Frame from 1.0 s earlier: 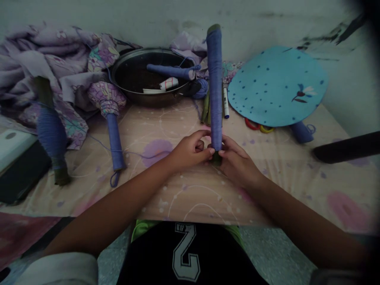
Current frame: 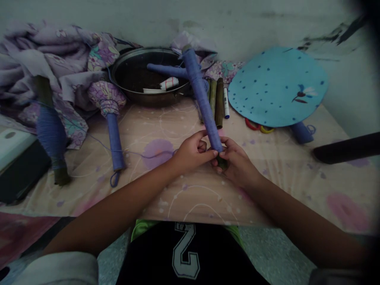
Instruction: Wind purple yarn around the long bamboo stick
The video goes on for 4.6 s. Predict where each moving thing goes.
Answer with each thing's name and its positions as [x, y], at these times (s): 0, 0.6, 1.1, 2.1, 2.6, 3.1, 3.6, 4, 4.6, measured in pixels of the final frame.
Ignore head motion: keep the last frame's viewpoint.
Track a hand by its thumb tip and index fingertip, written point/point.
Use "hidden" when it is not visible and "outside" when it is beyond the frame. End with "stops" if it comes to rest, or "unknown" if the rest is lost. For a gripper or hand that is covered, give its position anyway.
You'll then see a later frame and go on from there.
long bamboo stick wrapped in purple yarn: [204, 105] [184, 102] [204, 90] [207, 91] [183, 96] [202, 91] [208, 88] [204, 69] [209, 88]
left hand: [219, 154]/[215, 138] [213, 146]/[207, 139] [216, 144]/[212, 134] [216, 146]/[217, 139] [210, 144]/[209, 140] [219, 142]/[217, 139] [216, 143]/[217, 134] [214, 143]/[215, 133] [216, 143]/[220, 139]
right hand: [219, 157]/[216, 142] [213, 150]/[215, 145] [219, 146]/[213, 147] [221, 146]/[212, 153] [213, 150]/[214, 148] [221, 147]/[212, 155] [221, 147]/[211, 153] [223, 146]/[217, 147] [222, 148]/[212, 154]

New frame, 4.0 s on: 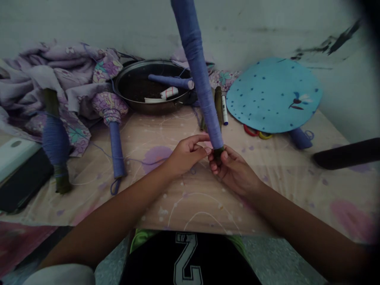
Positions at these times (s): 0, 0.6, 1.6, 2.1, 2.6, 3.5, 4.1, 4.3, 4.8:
long bamboo stick wrapped in purple yarn: [202, 81] [208, 98] [203, 109] [208, 115] [212, 123] [224, 107] [215, 112] [218, 109] [224, 106]
left hand: [213, 150]/[214, 140] [215, 150]/[219, 146] [221, 163]/[218, 160] [212, 160]/[208, 161] [213, 154]/[211, 156] [216, 155]/[214, 151] [214, 155]/[207, 156] [215, 156]/[208, 155] [216, 160]/[214, 155]
right hand: [222, 153]/[217, 154] [222, 155]/[211, 161] [226, 161]/[220, 171] [216, 161]/[210, 159] [213, 160]/[211, 151] [217, 159]/[215, 144] [218, 160]/[216, 148] [218, 160]/[216, 149] [220, 160]/[219, 149]

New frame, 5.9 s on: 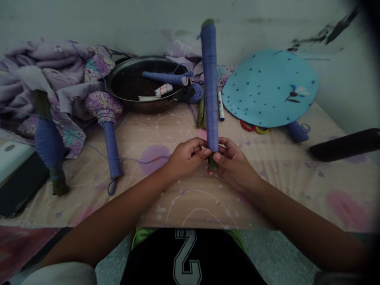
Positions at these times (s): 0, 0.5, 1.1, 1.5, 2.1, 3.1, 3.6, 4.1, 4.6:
long bamboo stick wrapped in purple yarn: [211, 95] [207, 93] [207, 88] [188, 115] [189, 103] [215, 110] [211, 99] [220, 94] [203, 105]
left hand: [213, 151]/[210, 151] [211, 153]/[208, 151] [212, 152]/[209, 144] [209, 150]/[206, 148] [212, 151]/[207, 148] [210, 153]/[210, 150] [215, 155]/[212, 150] [212, 154]/[209, 152] [215, 159]/[212, 153]
right hand: [214, 155]/[214, 144] [217, 152]/[214, 147] [219, 150]/[215, 147] [218, 148]/[212, 146] [217, 151]/[209, 149] [211, 158]/[209, 152] [212, 157]/[206, 153] [211, 157]/[206, 153] [214, 153]/[210, 153]

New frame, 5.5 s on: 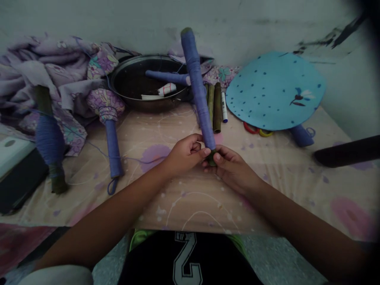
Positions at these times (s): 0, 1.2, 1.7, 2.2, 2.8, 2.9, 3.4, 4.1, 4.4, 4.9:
long bamboo stick wrapped in purple yarn: [200, 97] [195, 105] [179, 101] [189, 95] [192, 102] [191, 99] [195, 112] [183, 113] [186, 105] [192, 105]
left hand: [213, 151]/[208, 145] [213, 150]/[208, 147] [210, 150]/[206, 147] [214, 150]/[208, 148] [213, 148]/[210, 146] [212, 147]/[210, 145] [210, 147]/[208, 147] [206, 146]/[204, 146] [209, 146]/[207, 145] [209, 148]/[209, 146]

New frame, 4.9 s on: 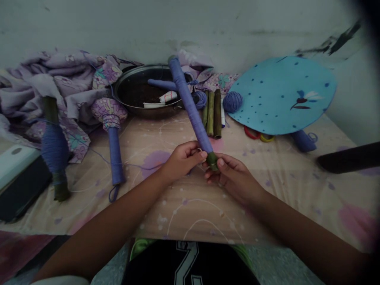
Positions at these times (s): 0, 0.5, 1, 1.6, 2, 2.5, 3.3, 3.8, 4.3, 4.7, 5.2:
long bamboo stick wrapped in purple yarn: [192, 113] [205, 111] [221, 103] [193, 105] [199, 110] [184, 120] [186, 120] [191, 117] [181, 109] [203, 118] [218, 104]
left hand: [210, 155]/[210, 153] [212, 155]/[211, 153] [216, 159]/[211, 153] [216, 160]/[213, 153] [215, 159]/[211, 157] [212, 163]/[207, 160] [216, 166]/[209, 163] [217, 164]/[212, 159] [218, 165]/[214, 161] [213, 165]/[210, 160] [212, 177]/[214, 169]
right hand: [218, 161]/[209, 158] [214, 164]/[211, 156] [207, 169]/[211, 160] [218, 163]/[211, 158] [209, 168]/[209, 159] [210, 167]/[216, 158] [219, 157]/[221, 160] [215, 166]/[216, 160] [223, 158]/[215, 166] [212, 167]/[214, 163] [218, 162]/[212, 158]

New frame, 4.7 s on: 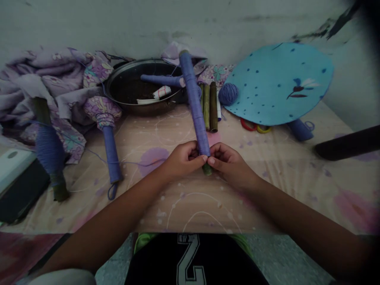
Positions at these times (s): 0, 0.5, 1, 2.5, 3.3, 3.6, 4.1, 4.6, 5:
long bamboo stick wrapped in purple yarn: [197, 112] [211, 97] [213, 107] [201, 93] [209, 114] [220, 107] [223, 91] [223, 104] [212, 88]
left hand: [208, 159]/[206, 154] [208, 170]/[210, 163] [212, 169]/[212, 160] [207, 148]/[207, 147] [211, 153]/[209, 158] [212, 155]/[209, 157] [210, 154]/[211, 147] [208, 151]/[210, 145] [205, 149]/[208, 146]
right hand: [207, 160]/[210, 156] [213, 155]/[207, 151] [210, 153]/[208, 150] [214, 156]/[213, 147] [212, 157]/[212, 153] [211, 157]/[212, 153] [213, 155]/[212, 149] [207, 160]/[205, 148] [208, 161]/[203, 148]

